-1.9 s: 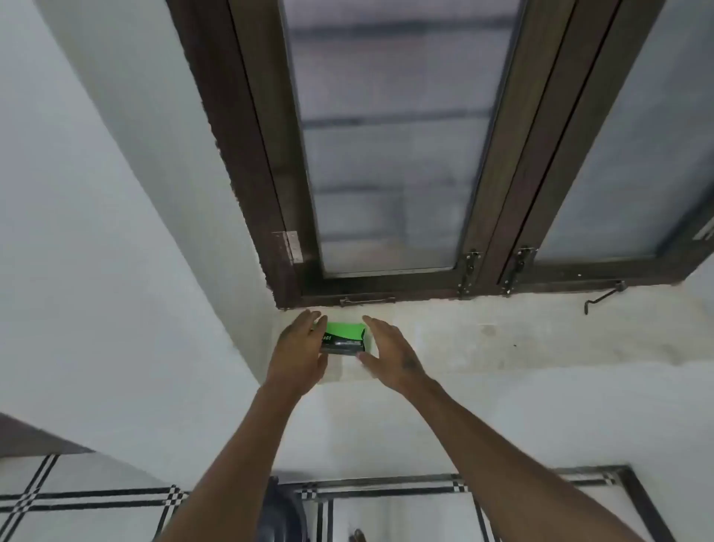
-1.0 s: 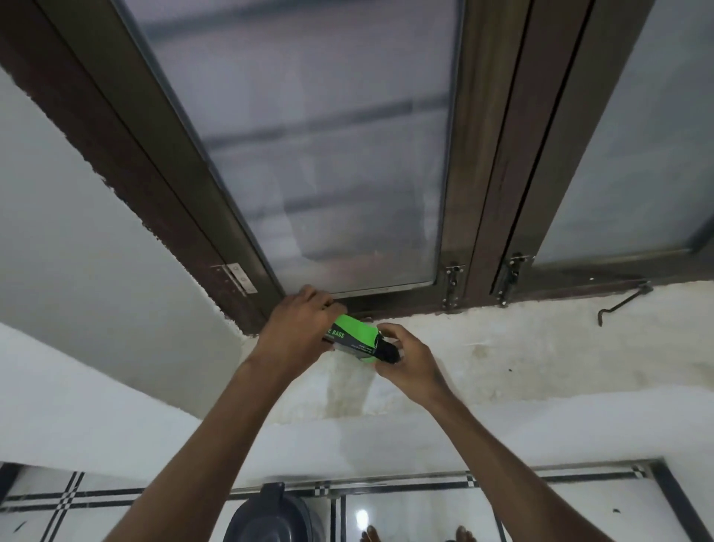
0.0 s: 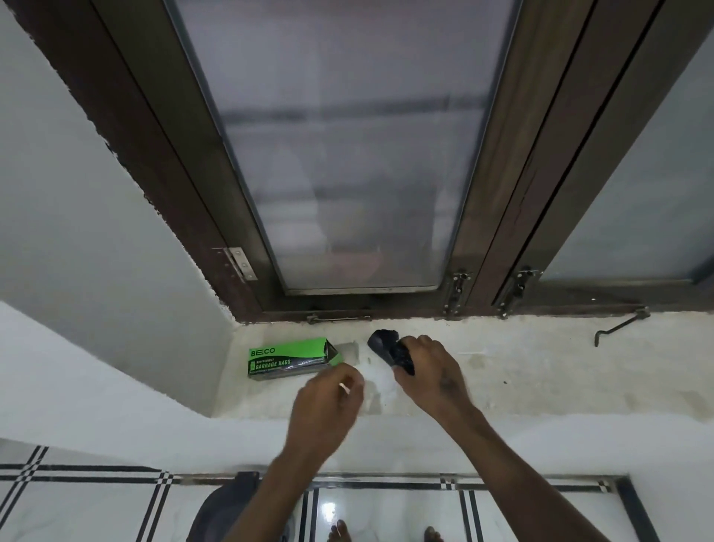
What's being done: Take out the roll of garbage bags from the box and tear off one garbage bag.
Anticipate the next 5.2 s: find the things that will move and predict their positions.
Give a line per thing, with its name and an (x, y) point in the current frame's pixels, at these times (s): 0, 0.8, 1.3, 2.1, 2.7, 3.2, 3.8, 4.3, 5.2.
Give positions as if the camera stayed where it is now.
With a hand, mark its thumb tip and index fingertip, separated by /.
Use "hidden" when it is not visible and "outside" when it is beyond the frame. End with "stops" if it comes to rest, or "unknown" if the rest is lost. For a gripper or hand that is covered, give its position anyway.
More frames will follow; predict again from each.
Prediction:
roll of black garbage bags: (393, 350) (421, 363) (421, 356) (442, 361) (435, 357) (443, 361) (435, 356) (441, 356) (430, 352)
black garbage bag: hidden (512, 355) (541, 359) (587, 360) (579, 362) (609, 358) (593, 375) (600, 383) (597, 386)
left hand: (359, 384)/(363, 385) (446, 346)/(442, 353) (443, 351)/(443, 355) (461, 360)/(465, 359) (458, 346)/(455, 351) (464, 354)/(465, 353) (458, 343)/(456, 343) (460, 344)/(459, 343) (452, 343)/(446, 335)
right hand: (396, 362)/(402, 346) (571, 337)/(568, 338) (669, 336)/(689, 315) (468, 342)/(463, 341) (525, 345)/(530, 346) (480, 344)/(479, 330) (470, 341)/(476, 347) (485, 339)/(499, 345) (472, 339)/(470, 338)

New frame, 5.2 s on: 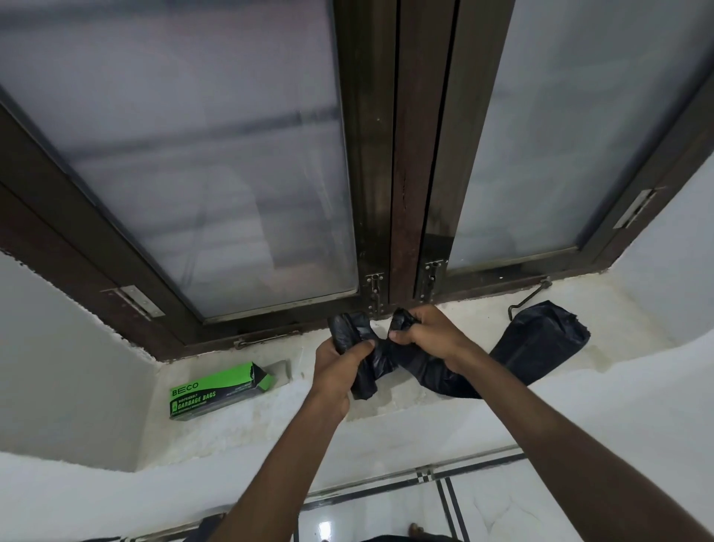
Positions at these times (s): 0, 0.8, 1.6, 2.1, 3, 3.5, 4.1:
roll of black garbage bags: (354, 356) (355, 357) (357, 357) (339, 348) (346, 354) (353, 360) (352, 356)
black garbage bag: (502, 360) (493, 367) (490, 369) (500, 366) stops
left hand: (373, 344)/(367, 337) (376, 342)/(370, 337) (376, 343)/(371, 336) (355, 325)/(349, 322) (369, 349)/(358, 323) (378, 374)/(367, 336) (376, 368)/(365, 331)
right hand: (392, 337)/(390, 336) (393, 330)/(385, 325) (394, 328)/(387, 322) (387, 340)/(387, 339) (382, 354)/(387, 353) (387, 368)/(393, 364) (391, 349)/(393, 349)

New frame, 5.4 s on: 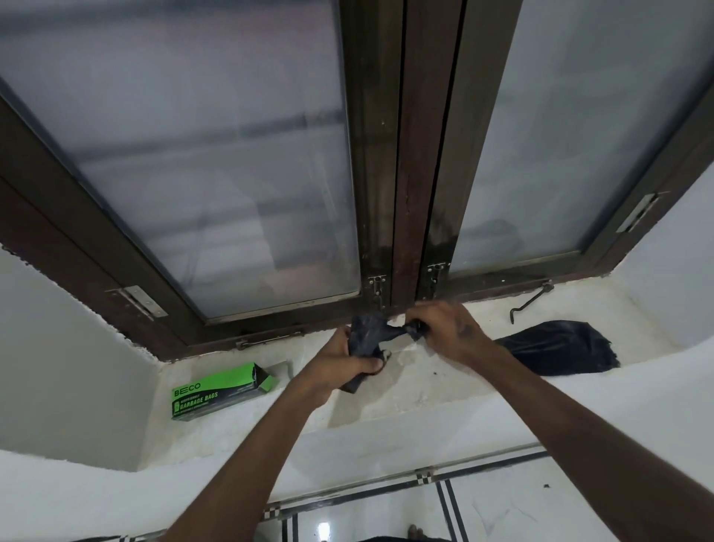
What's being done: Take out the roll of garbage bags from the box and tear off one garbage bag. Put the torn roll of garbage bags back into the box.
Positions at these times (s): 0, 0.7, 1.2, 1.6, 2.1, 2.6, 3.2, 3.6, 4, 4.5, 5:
roll of black garbage bags: (361, 351) (352, 356) (369, 362) (332, 346) (339, 355) (334, 341) (306, 349) (294, 357) (300, 358) (304, 357) (275, 374)
black garbage bag: (517, 349) (516, 352) (514, 359) (546, 356) (540, 357) (518, 360) stops
left hand: (385, 365)/(368, 336) (371, 332)/(369, 329) (387, 334)/(385, 341) (337, 310)/(344, 314) (335, 324)/(347, 332) (327, 318)/(346, 321) (289, 359)/(295, 341) (278, 362)/(277, 357) (258, 379)/(259, 370) (250, 385)/(263, 376) (256, 405)/(251, 356)
right hand: (422, 331)/(411, 332) (394, 319)/(396, 327) (402, 315)/(402, 322) (423, 324)/(429, 327) (427, 320)/(427, 307) (346, 359)/(348, 339) (332, 355)/(326, 347) (307, 359)/(315, 346) (309, 360)/(312, 340) (313, 356)/(317, 340) (284, 374)/(286, 356)

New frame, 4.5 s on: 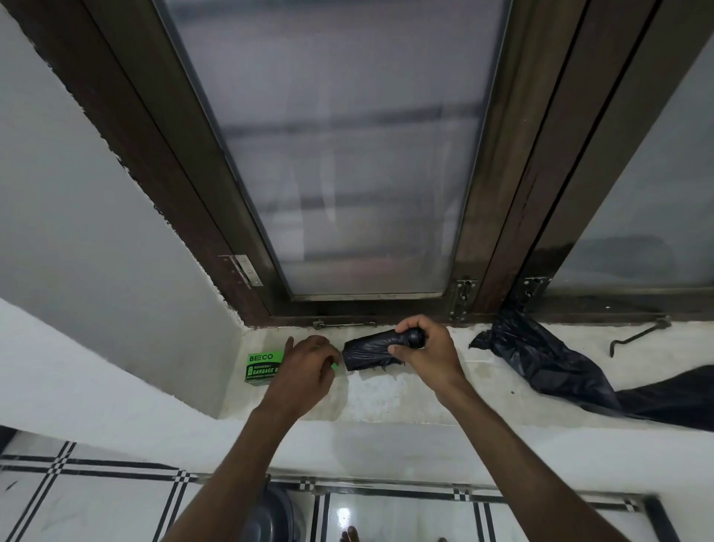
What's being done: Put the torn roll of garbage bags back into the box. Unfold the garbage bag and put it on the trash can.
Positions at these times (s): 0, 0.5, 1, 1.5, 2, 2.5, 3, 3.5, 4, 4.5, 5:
green and black garbage bag box: (287, 365) (282, 368) (284, 369) (282, 366) (280, 366) (275, 374) (288, 367) (303, 370) stops
roll of black garbage bags: (382, 349) (351, 359) hidden hidden hidden hidden hidden hidden hidden hidden hidden
black garbage bag: (608, 399) (608, 399) (608, 399) (608, 399) (608, 399) (608, 399) (608, 399) (608, 399) (604, 404) (581, 461) outside
left hand: (326, 364)/(337, 358) (329, 385)/(329, 338) (332, 390)/(334, 341) (324, 374)/(325, 367) (316, 394)/(325, 353) (315, 392)/(306, 316) (328, 386)/(322, 309) (406, 370)/(410, 335) (623, 443)/(632, 444) outside outside
right hand: (390, 350)/(397, 334) (358, 361)/(363, 344) (335, 365)/(327, 352) (351, 365)/(339, 359) (329, 379)/(327, 359) (316, 372)/(320, 345) (341, 365)/(344, 336) (482, 358)/(477, 349) (707, 442)/(696, 435) outside outside

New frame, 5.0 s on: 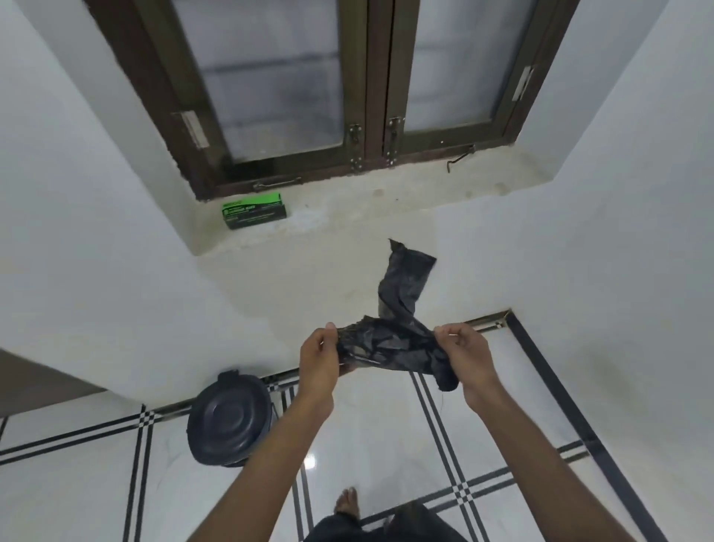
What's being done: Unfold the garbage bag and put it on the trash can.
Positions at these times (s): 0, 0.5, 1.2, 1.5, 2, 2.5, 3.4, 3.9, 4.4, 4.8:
black garbage bag: (397, 333) (353, 473) outside outside (97, 533) (128, 461) (161, 467) (120, 446) (120, 448) (123, 465)
left hand: (328, 324)/(345, 341) (287, 445)/(313, 464) outside outside outside outside outside outside outside outside
right hand: (436, 329)/(437, 335) (387, 467)/(374, 457) outside outside (216, 478)/(215, 464) (222, 411)/(209, 393) (228, 393)/(235, 383) (209, 419)/(207, 415) (203, 430)/(195, 429) (216, 419)/(213, 408)

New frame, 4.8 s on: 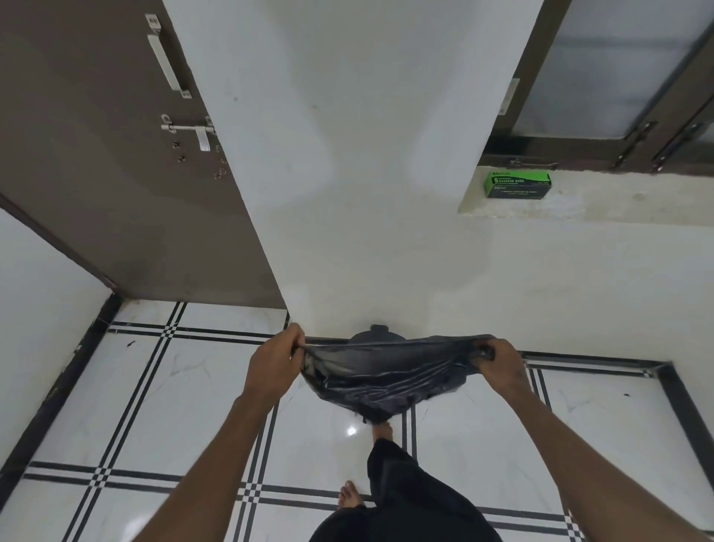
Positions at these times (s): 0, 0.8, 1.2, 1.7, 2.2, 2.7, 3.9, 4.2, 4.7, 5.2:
black garbage bag: (388, 371) (403, 331) (402, 336) (393, 360) (390, 368) (385, 357) (380, 358) stops
left hand: (297, 351)/(298, 350) (334, 343)/(342, 321) (345, 356)/(350, 335) (350, 362)/(354, 353) (348, 357)/(352, 356) (348, 350)/(352, 341) (349, 355)/(346, 362) (346, 366)/(343, 358) (343, 375)/(343, 370) (335, 375)/(334, 378)
right hand: (480, 361)/(473, 351) (466, 345)/(461, 330) (454, 361)/(450, 345) (436, 379)/(439, 365) (427, 372)/(426, 368) (415, 354)/(415, 339) (418, 376)/(412, 368) (415, 388)/(416, 371) (416, 401)/(414, 397) (406, 403)/(405, 398)

